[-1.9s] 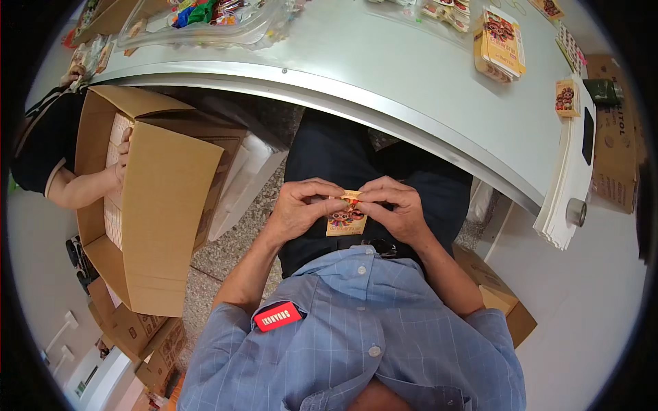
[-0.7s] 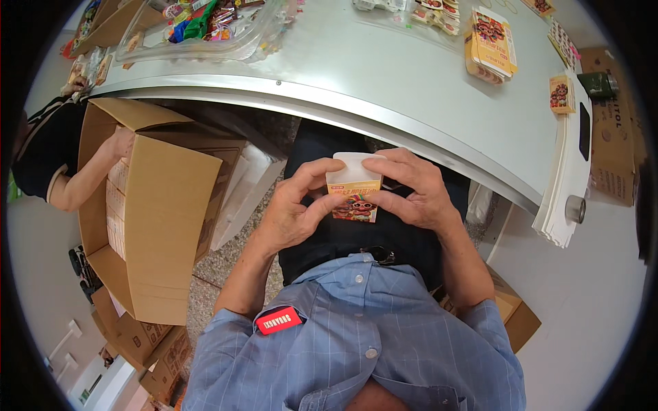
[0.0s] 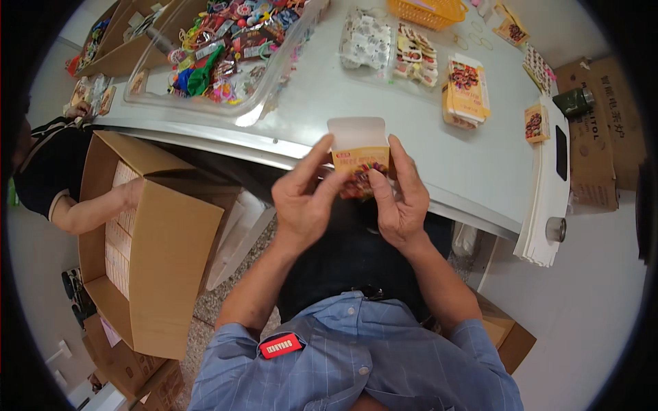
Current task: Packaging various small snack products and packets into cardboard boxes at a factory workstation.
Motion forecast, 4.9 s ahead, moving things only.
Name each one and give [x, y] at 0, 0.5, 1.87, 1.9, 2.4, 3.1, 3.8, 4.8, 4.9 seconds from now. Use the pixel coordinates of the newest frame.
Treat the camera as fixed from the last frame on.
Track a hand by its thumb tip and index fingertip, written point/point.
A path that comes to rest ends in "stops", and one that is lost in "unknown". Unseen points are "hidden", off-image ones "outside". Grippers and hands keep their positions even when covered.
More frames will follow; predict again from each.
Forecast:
small yellow printed carton: [361, 166] [360, 107] [366, 108] stops
dark card in clear wrapper: hidden hidden [399, 28] [389, 37] [380, 55] hidden hidden hidden hidden
left hand: [342, 172]/[327, 136] [344, 128]/[336, 94] [348, 127]/[337, 85] stops
right hand: [381, 172]/[394, 138] [439, 11]/outside [414, 28]/[416, 9] [406, 36]/[410, 17] [392, 57]/[395, 38] [393, 62]/[391, 56] [429, 46]/[430, 48] [381, 99]/[379, 93] [385, 80]/[380, 76]

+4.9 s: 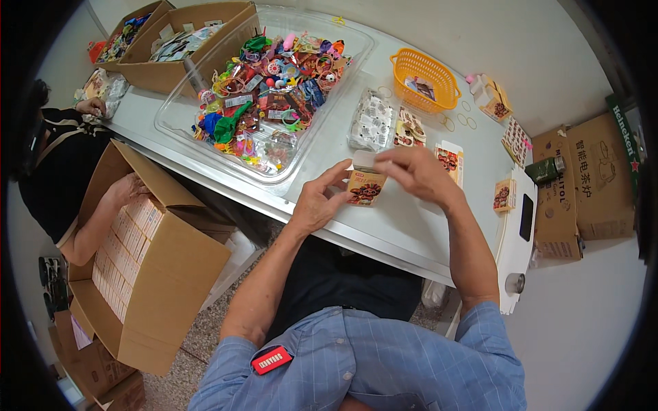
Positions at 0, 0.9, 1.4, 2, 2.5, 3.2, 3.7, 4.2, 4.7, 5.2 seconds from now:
right hand: [384, 167]/[381, 161] [376, 117]/[377, 117] [375, 124]/[384, 116] [387, 110]/[388, 110] [377, 117]/[382, 117] [389, 109]/[388, 111] [381, 166]/[376, 161] [401, 124]/[398, 118] [364, 114]/[363, 103] [285, 148]/[286, 134]

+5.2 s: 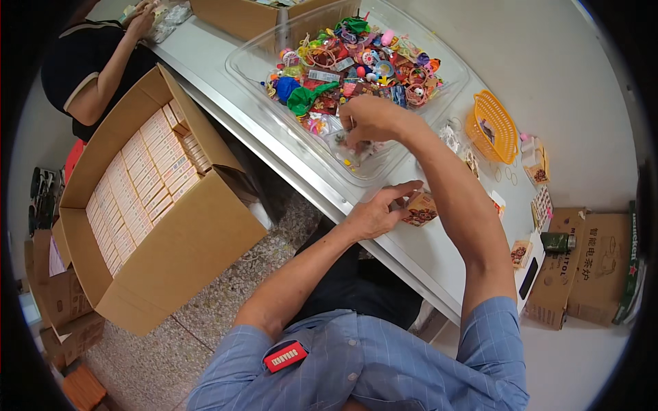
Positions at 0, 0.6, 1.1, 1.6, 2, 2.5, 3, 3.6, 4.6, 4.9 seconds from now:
clear bag of red and green toy pieces: [353, 147] [428, 108] [471, 136] [473, 138] [472, 104] [480, 42] [517, 54] [554, 144] [520, 185] [505, 204]
left hand: [404, 214]/[420, 185] [405, 213]/[417, 178] [401, 211]/[411, 176] [401, 210]/[410, 174] [401, 209]/[411, 174] [400, 208]/[409, 174] [402, 206]/[409, 172] [400, 202]/[404, 165] stops
right hand: [355, 143]/[360, 130] [439, 112]/[437, 110] [480, 141]/[484, 129] [476, 149]/[487, 125] [478, 117]/[487, 99] [479, 60]/[493, 42] [517, 73]/[528, 57] [550, 157]/[560, 142] [519, 198]/[517, 193] [506, 214]/[501, 211]

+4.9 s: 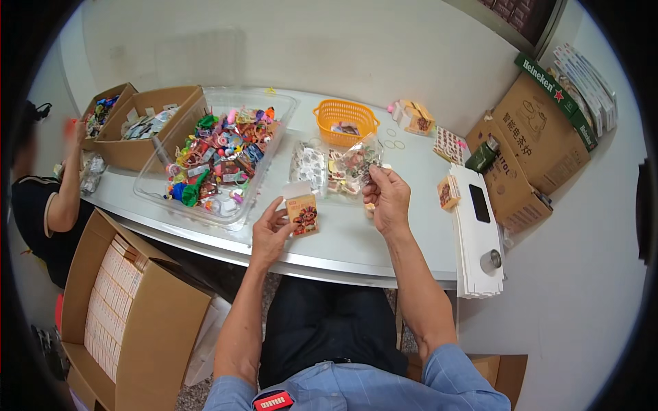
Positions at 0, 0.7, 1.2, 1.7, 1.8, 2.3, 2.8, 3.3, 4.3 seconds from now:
small yellow printed carton: [302, 214] [299, 209] [292, 204] stops
clear bag of red and green toy pieces: [362, 162] [360, 238] [348, 250] [341, 263] [341, 264] [348, 266] [348, 269] [346, 271] [345, 273]
left hand: [295, 225]/[282, 197] [294, 222]/[278, 197] [300, 246]/[281, 233] [330, 257]/[333, 259] [329, 257]/[334, 259] [335, 263]/[338, 262] [338, 270]/[341, 271] [333, 268]/[340, 274] [338, 279]/[339, 277]
right hand: [374, 169]/[370, 171] [374, 238]/[370, 241] [363, 249]/[359, 252] [354, 260]/[350, 262] [355, 259]/[350, 262] [362, 254]/[353, 260] stops

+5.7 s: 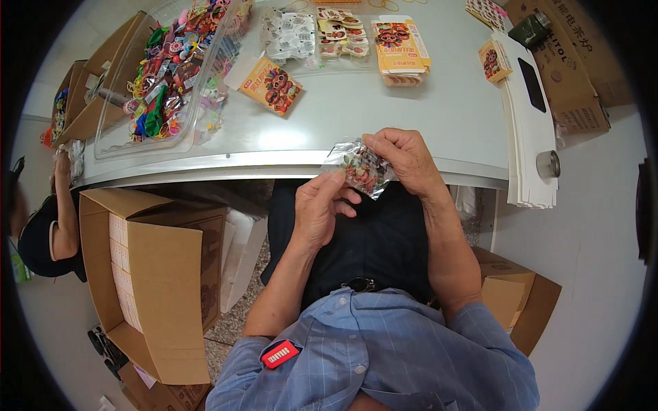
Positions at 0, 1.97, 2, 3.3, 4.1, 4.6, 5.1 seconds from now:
clear bag of red and green toy pieces: [360, 167] [360, 180] [361, 181] [364, 206] [371, 203] [379, 224] [357, 259]
left hand: [337, 173]/[353, 175] [341, 186]/[351, 185] [341, 187]/[352, 186] [340, 209]/[349, 209] [359, 219]/[360, 212] [358, 228]/[360, 225] [337, 211]/[342, 206]
right hand: [367, 140]/[365, 155] [387, 171]/[374, 175] [387, 173]/[375, 178] [385, 197]/[376, 203] [395, 197]/[386, 197] [405, 199]/[387, 196] [378, 197]/[373, 188]

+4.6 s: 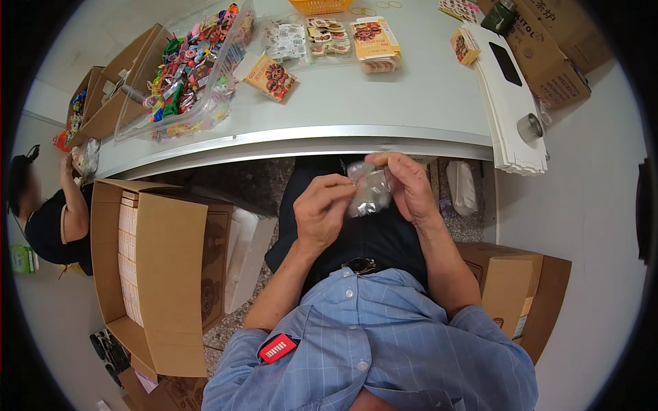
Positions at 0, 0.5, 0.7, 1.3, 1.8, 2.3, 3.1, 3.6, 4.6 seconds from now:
clear bag of red and green toy pieces: [369, 188] [355, 234] [355, 234] [355, 234] [348, 187] [351, 190] [349, 191] [352, 187] [329, 43]
left hand: [349, 190]/[350, 185] [332, 186]/[337, 183] [323, 188]/[326, 182] [324, 197]/[320, 195] [340, 196]/[342, 197] [336, 194]/[341, 195] [329, 194]/[338, 197] [333, 192]/[337, 190] [285, 98]/[271, 92]
right hand: [390, 160]/[373, 159] [369, 171]/[365, 165] [368, 206]/[365, 194] [350, 214]/[346, 204] [364, 172]/[358, 163] [362, 180]/[356, 187] [358, 183]/[357, 189] [366, 171]/[358, 179] [343, 26]/[338, 17]

